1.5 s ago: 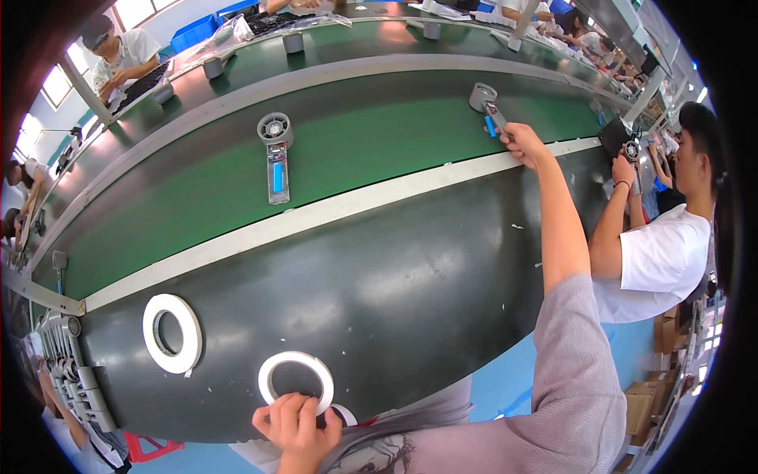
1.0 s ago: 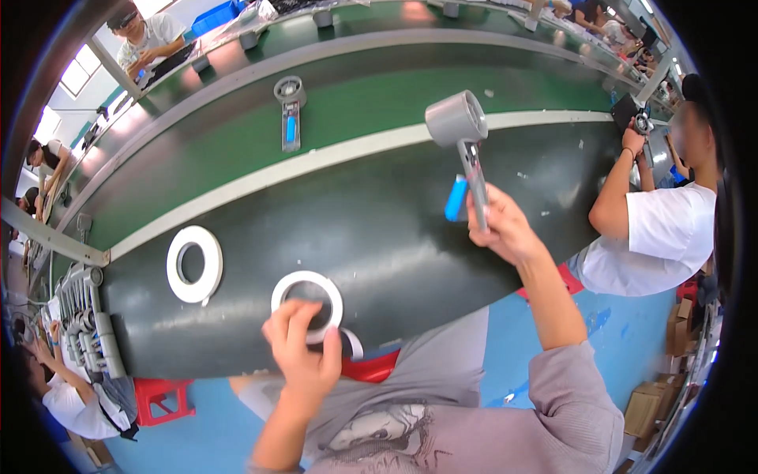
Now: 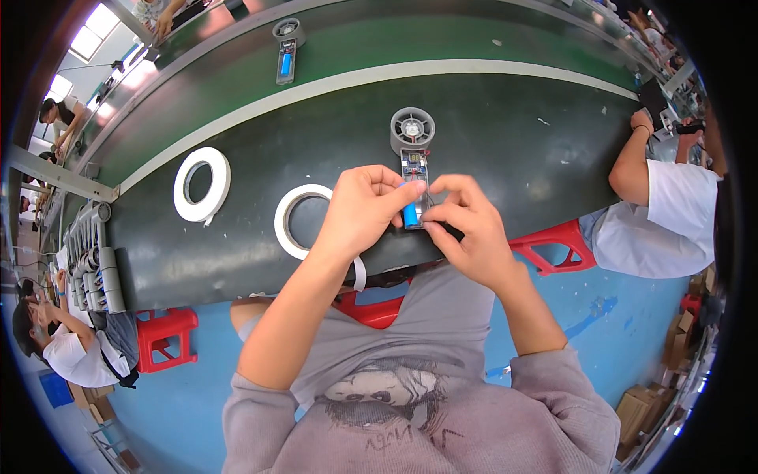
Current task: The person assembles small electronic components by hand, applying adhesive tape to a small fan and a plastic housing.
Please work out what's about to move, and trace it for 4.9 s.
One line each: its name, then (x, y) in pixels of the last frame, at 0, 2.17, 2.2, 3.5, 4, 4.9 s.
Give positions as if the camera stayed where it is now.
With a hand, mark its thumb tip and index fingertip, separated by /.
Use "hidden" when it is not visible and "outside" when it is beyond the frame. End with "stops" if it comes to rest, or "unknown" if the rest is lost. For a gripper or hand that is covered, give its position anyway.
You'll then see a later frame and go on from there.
white tape roll: (309, 222) (371, 245) (374, 252) (354, 238) stops
gray handheld fan with blue battery: (412, 164) (417, 152) (417, 153) (398, 165) (401, 172) (336, 40)
left hand: (422, 186)/(408, 196) (393, 287)/(390, 269) (393, 292)/(391, 273) (432, 171)/(422, 123) (431, 168)/(420, 122) (337, 89)/(342, 94)
right hand: (434, 219)/(433, 192) (423, 232)/(431, 186) (427, 226)/(435, 181) (452, 236)/(434, 200) (439, 216)/(442, 194) (410, 35)/(414, 34)

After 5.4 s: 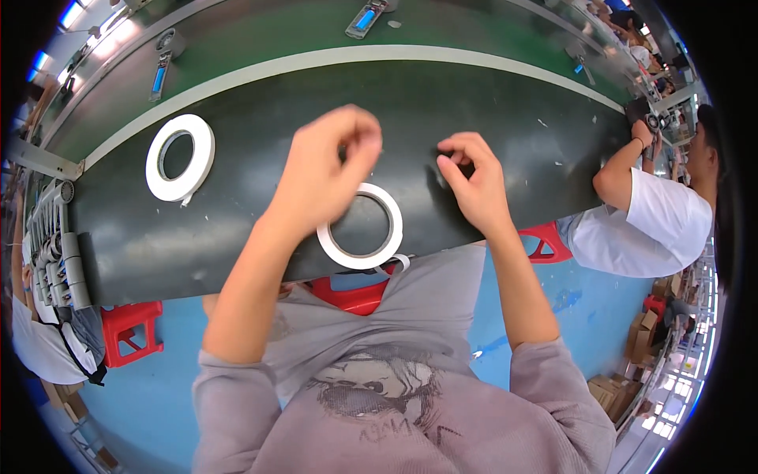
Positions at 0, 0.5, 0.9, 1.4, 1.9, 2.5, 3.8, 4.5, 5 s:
white tape roll: (360, 226) (349, 217) (326, 199) (313, 204) (321, 213) (338, 210) (385, 180) stops
gray handheld fan with blue battery: (579, 62) (579, 62) (579, 62) (579, 62) (579, 62) (572, 39) (546, 168) (529, 164) (515, 159)
left hand: (372, 148)/(370, 138) (342, 263)/(347, 248) (334, 250)/(335, 234) (321, 253)/(321, 233) (332, 262)/(328, 238) (351, 257)/(349, 232) (504, 189)/(493, 197) (500, 193)/(480, 192) (503, 186)/(478, 183)
right hand: (444, 165)/(443, 156) (397, 261)/(407, 249) (378, 277)/(388, 271) (506, 135)/(517, 106) (568, 83)/(582, 84) (552, 65)/(547, 66) (507, 208)/(508, 180) (504, 195)/(504, 185) (494, 224)/(490, 179)

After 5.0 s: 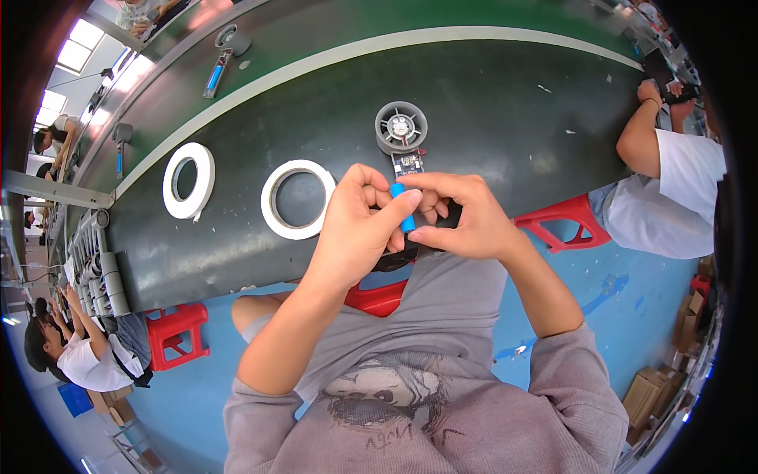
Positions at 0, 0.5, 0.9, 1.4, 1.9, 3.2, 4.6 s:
white tape roll: (298, 199) (316, 192) (351, 197) (357, 200) (359, 213) (311, 210) (311, 210)
gray handheld fan with blue battery: (405, 159) (442, 133) (438, 130) (430, 136) (433, 135) (405, 137) (379, 27)
left hand: (414, 191)/(390, 190) (324, 234)/(326, 203) (354, 242)/(361, 224) (355, 248)/(365, 229) (386, 256)/(390, 234) (426, 150)/(421, 98) (282, 241)/(270, 213)
right hand: (418, 236)/(401, 184) (435, 225)/(421, 173) (432, 225)/(417, 171) (426, 228)/(411, 174) (424, 214)/(432, 170) (460, 215)/(442, 180) (393, 45)/(392, 42)

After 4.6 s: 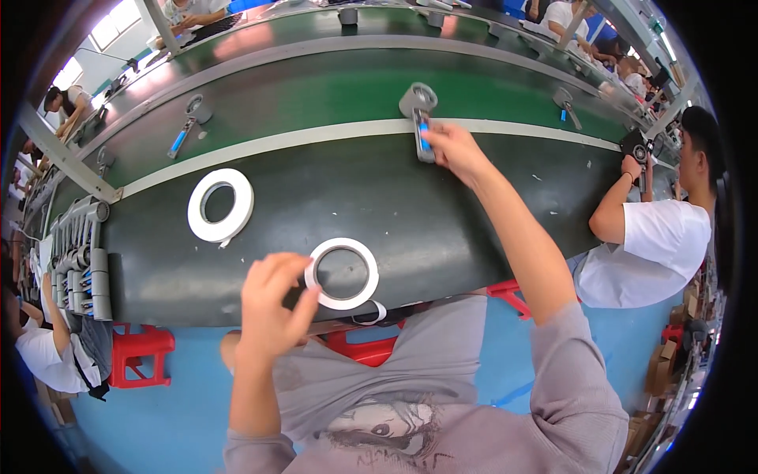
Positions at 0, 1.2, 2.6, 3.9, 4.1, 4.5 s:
white tape roll: (341, 274) (329, 242) (369, 257) (370, 247) stops
gray handheld fan with blue battery: (420, 118) (389, 89) stops
gray handheld fan with blue battery: (566, 107) (566, 107) (533, 105) (536, 221) (537, 223) (527, 224)
left hand: (313, 291)/(311, 264) (340, 285)/(339, 267) (370, 296)/(367, 279) (460, 242)/(449, 244) (457, 239)/(444, 240) (447, 241)/(433, 234)
right hand: (423, 135)/(420, 131) (462, 209)/(463, 180) (549, 129)/(538, 126) (465, 278)/(469, 262) (456, 282)/(459, 261) (451, 284)/(451, 240)

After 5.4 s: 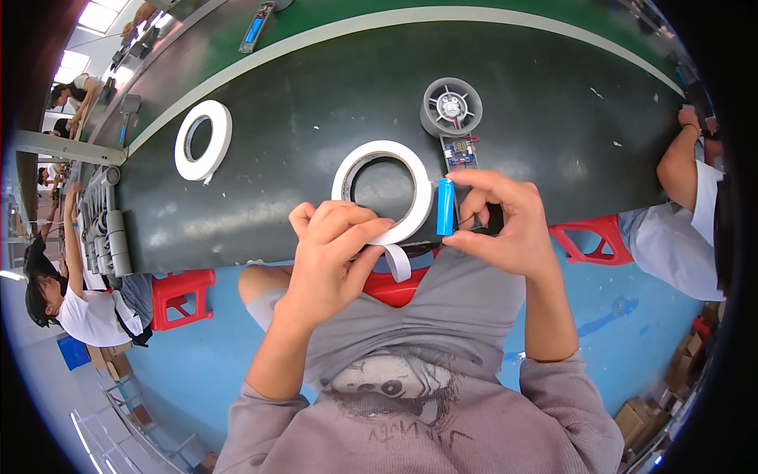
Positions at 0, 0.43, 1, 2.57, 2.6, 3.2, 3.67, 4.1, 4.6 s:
white tape roll: (381, 193) (395, 189) (389, 210) (334, 194) (334, 194) (334, 194) (334, 194) (309, 200) (318, 179)
gray handheld fan with blue battery: (456, 145) (474, 134) (465, 129) (447, 151) (445, 156) (448, 153) (418, 25) outside outside
left hand: (372, 250)/(385, 227) (384, 249)/(399, 226) (420, 260)/(423, 234) (477, 143)/(474, 89) (476, 144)/(473, 90) (470, 133)/(464, 78) (334, 228)/(324, 198) (363, 231)/(349, 219) (358, 223)/(343, 212)
right hand: (452, 239)/(449, 176) (458, 236)/(456, 173) (457, 219)/(470, 159) (497, 223)/(479, 181) (498, 222)/(482, 179) (474, 198)/(477, 176) (444, 54)/(443, 60) outside (391, 238)/(406, 236)

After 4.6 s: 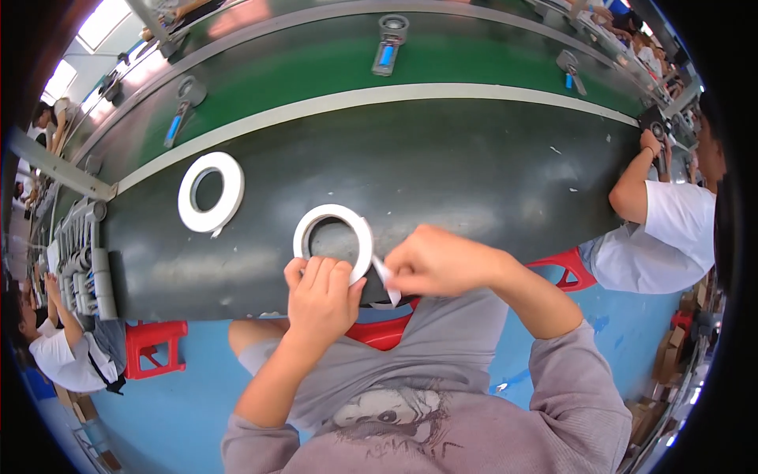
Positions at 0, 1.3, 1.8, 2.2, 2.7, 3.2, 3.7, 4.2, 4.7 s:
white tape roll: (333, 244) (354, 262) (385, 233) (377, 242) (377, 242) (377, 242) (377, 242) (379, 240) (416, 246)
gray handheld fan with blue battery: (571, 70) (551, 76) (520, 148) (498, 203) (507, 193) (515, 195) (513, 192) (515, 190) (519, 189)
left hand: (357, 281)/(346, 272) (378, 295)/(370, 281) (413, 266)/(410, 242) (491, 248)/(489, 236) (494, 225)/(488, 226) (496, 222)/(481, 227) (493, 230)/(479, 230) (415, 267)/(413, 230) (431, 289)/(435, 269)
right hand: (393, 292)/(402, 289) (560, 95)/(561, 98) (542, 188)/(540, 190) (512, 245)/(507, 245) (504, 239)/(510, 223) (488, 260)/(488, 209) (484, 263)/(484, 213) (489, 269)/(488, 219) (492, 268)/(491, 216)

